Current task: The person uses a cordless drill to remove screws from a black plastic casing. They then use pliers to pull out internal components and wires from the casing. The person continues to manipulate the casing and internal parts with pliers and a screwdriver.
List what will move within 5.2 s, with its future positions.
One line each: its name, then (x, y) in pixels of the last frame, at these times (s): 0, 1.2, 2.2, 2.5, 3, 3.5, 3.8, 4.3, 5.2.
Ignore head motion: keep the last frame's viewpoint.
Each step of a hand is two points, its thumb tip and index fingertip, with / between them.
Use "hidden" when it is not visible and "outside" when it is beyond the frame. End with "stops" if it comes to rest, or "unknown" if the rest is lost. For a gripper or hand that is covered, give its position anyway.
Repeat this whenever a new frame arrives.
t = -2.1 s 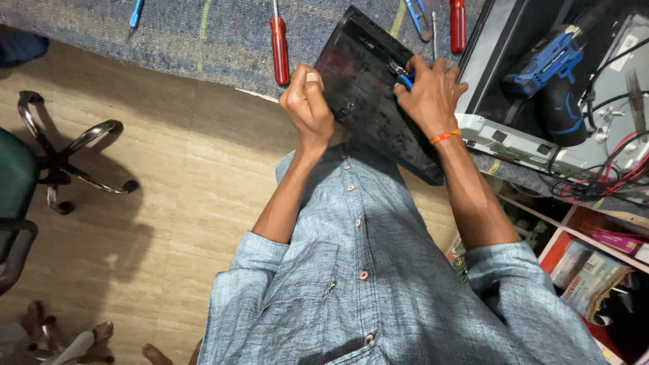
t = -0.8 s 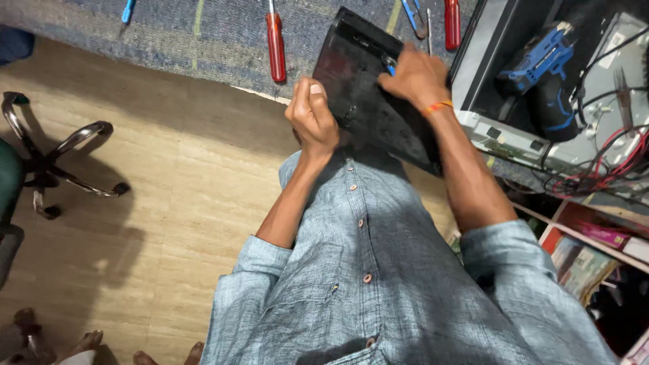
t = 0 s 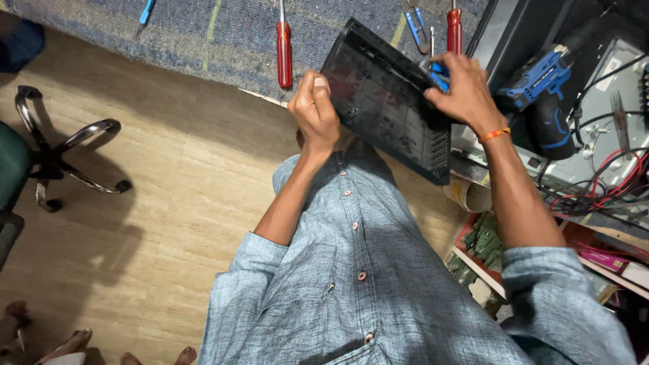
black plastic laptop casing: (387, 101) (357, 111) (351, 116) (353, 116) (361, 114) (366, 114) (365, 112) (365, 111) (355, 113)
blue-handled cutting pliers: (437, 76) (395, 73) (399, 62) (414, 65) (421, 76) (427, 78) (397, 104) (394, 96) (387, 89)
left hand: (317, 80)/(323, 91) (304, 10)/(305, 27) (309, 20)/(308, 35) (312, 16)/(311, 33) (307, 20)/(304, 41) (305, 32)/(303, 53) (306, 32)/(304, 53) (308, 35)/(308, 53) (303, 37)/(306, 53)
right hand: (430, 92)/(431, 57) (398, 69)/(374, 57) (383, 61)/(388, 71) (415, 80)/(410, 43) (414, 87)/(422, 51) (431, 80)/(426, 64) (390, 114)/(400, 97) (385, 109)/(399, 90) (373, 96)/(400, 91)

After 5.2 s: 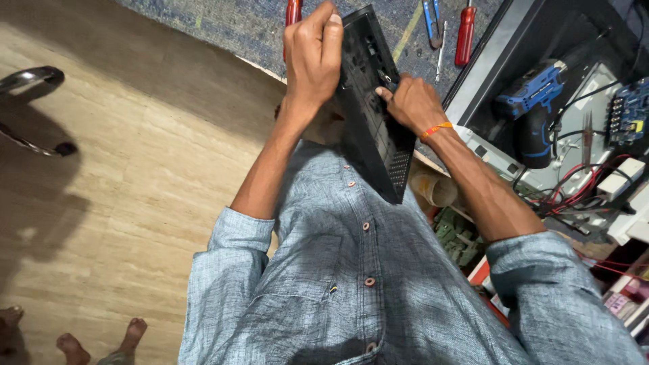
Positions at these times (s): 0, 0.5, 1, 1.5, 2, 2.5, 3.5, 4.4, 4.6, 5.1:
black plastic laptop casing: (375, 105) (378, 112) (386, 117) (384, 119) (385, 117) (386, 118) (386, 118) (385, 120) (383, 119) (394, 117)
blue-handled cutting pliers: (392, 84) (387, 81) (420, 91) (409, 84) (411, 74) (401, 77) (412, 74) (423, 76) (427, 83) (436, 92)
left hand: (334, 14)/(331, 32) (345, 3)/(346, 11) (358, 15)/(354, 25) (362, 11)/(360, 10) (364, 11)/(358, 25) (365, 12)/(362, 22) (365, 10)/(369, 10) (361, 13)/(363, 15) (358, 12)/(355, 22) (359, 16)/(356, 21)
right hand: (378, 89)/(404, 88) (379, 87)/(403, 96) (418, 108)/(420, 76) (419, 87)/(402, 62) (416, 81)/(397, 59) (413, 79)/(411, 66) (411, 84)/(393, 59) (411, 82)/(406, 90) (416, 86)/(405, 87) (418, 96)/(443, 68)

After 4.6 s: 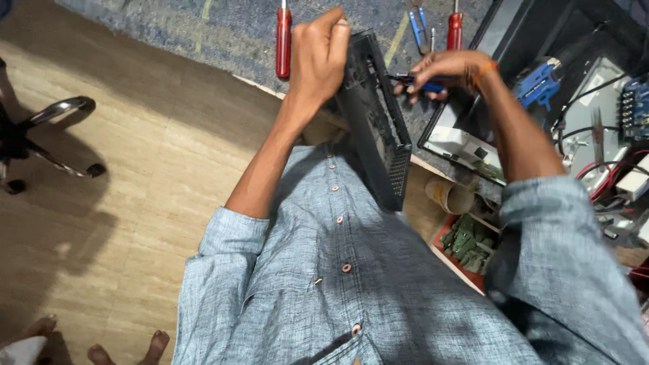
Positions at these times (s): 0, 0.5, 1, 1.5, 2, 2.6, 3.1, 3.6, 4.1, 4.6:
black plastic laptop casing: (374, 120) (386, 118) (381, 111) (382, 113) (388, 120) (388, 114) (386, 112) (384, 113) (383, 102) (387, 110)
blue-handled cutting pliers: (424, 84) (433, 92) (428, 100) (422, 108) (455, 107) (422, 119) (397, 114) (395, 107) (390, 102) (389, 105)
left hand: (342, 20)/(341, 30) (344, 23)/(343, 29) (338, 15)/(332, 40) (338, 17)/(336, 37) (349, 18)/(342, 40) (351, 15)/(343, 37) (351, 17)/(342, 39) (348, 21)/(342, 38) (344, 14)/(337, 37) (349, 19)/(342, 39)
right hand: (413, 88)/(403, 90) (415, 98)/(439, 69) (407, 98)/(426, 61) (433, 91)/(436, 76) (473, 111)/(458, 82) (413, 125)/(419, 106) (390, 123)/(406, 105) (385, 114)/(406, 100) (375, 105)/(398, 111) (395, 117)/(400, 109)

